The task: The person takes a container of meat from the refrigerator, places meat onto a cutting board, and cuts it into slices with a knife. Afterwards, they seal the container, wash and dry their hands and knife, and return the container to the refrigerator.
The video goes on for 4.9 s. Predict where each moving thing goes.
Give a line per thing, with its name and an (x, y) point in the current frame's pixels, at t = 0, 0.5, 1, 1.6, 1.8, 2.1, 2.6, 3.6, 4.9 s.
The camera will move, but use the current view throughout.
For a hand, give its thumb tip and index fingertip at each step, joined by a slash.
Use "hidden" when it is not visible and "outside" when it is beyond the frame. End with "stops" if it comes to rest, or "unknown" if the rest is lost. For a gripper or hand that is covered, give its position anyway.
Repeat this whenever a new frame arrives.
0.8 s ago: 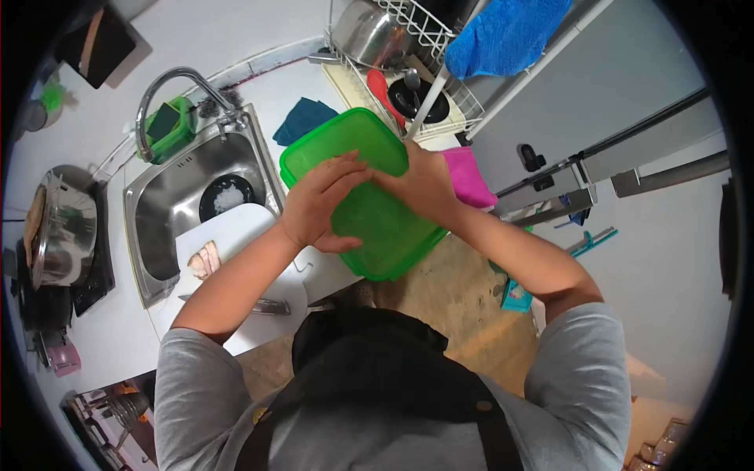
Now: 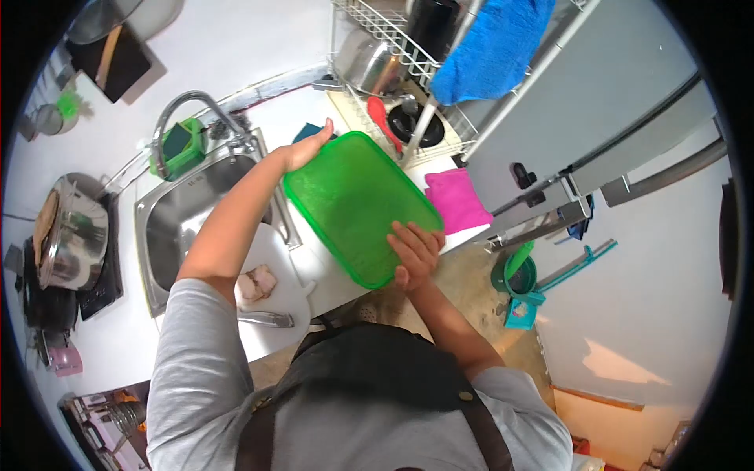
blue hand towel: (492, 49) (492, 49) (492, 49) (492, 49) (492, 49) (492, 49) (492, 49) (492, 49) (537, 47)
chrome faucet handle: (240, 142) (221, 149) (236, 143) stops
left hand: (331, 116)/(344, 143) (168, 202)/(194, 189) (176, 198)/(204, 193) (176, 183)/(187, 182) (192, 179)/(201, 176) (198, 180)/(207, 181) (202, 193)/(203, 196) (176, 206)/(177, 197) (561, 17)/outside
right hand: (399, 258)/(392, 234) (212, 159)/(219, 160) (190, 182)/(190, 187) (190, 188)/(197, 185) (199, 181)/(204, 186) (197, 180)/(201, 189) (206, 204)/(209, 194) (230, 183)/(231, 180) (559, 15)/outside

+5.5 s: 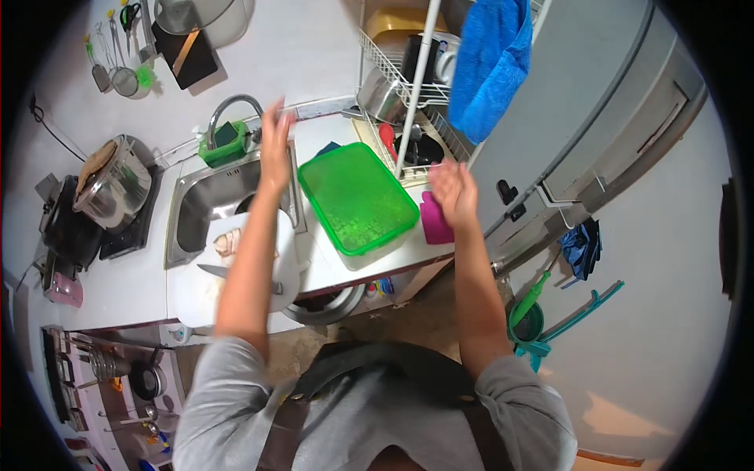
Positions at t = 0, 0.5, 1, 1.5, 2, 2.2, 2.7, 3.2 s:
plastic container with green lid: (357, 198) (396, 239) (439, 321) hidden hidden hidden hidden hidden
grey lower refrigerator door: (536, 241) (536, 241) (536, 241) (550, 244) (588, 281) (583, 296) (564, 305) (572, 299)
left hand: (288, 118)/(290, 105) (324, 224)/(335, 222) unknown
right hand: (463, 161)/(442, 157) (459, 272)/(436, 259) (481, 288)/(459, 285) (533, 234)/(537, 235) (593, 334)/(598, 329) (592, 363)/(596, 361) (584, 376)/(587, 377) (587, 365)/(591, 365)

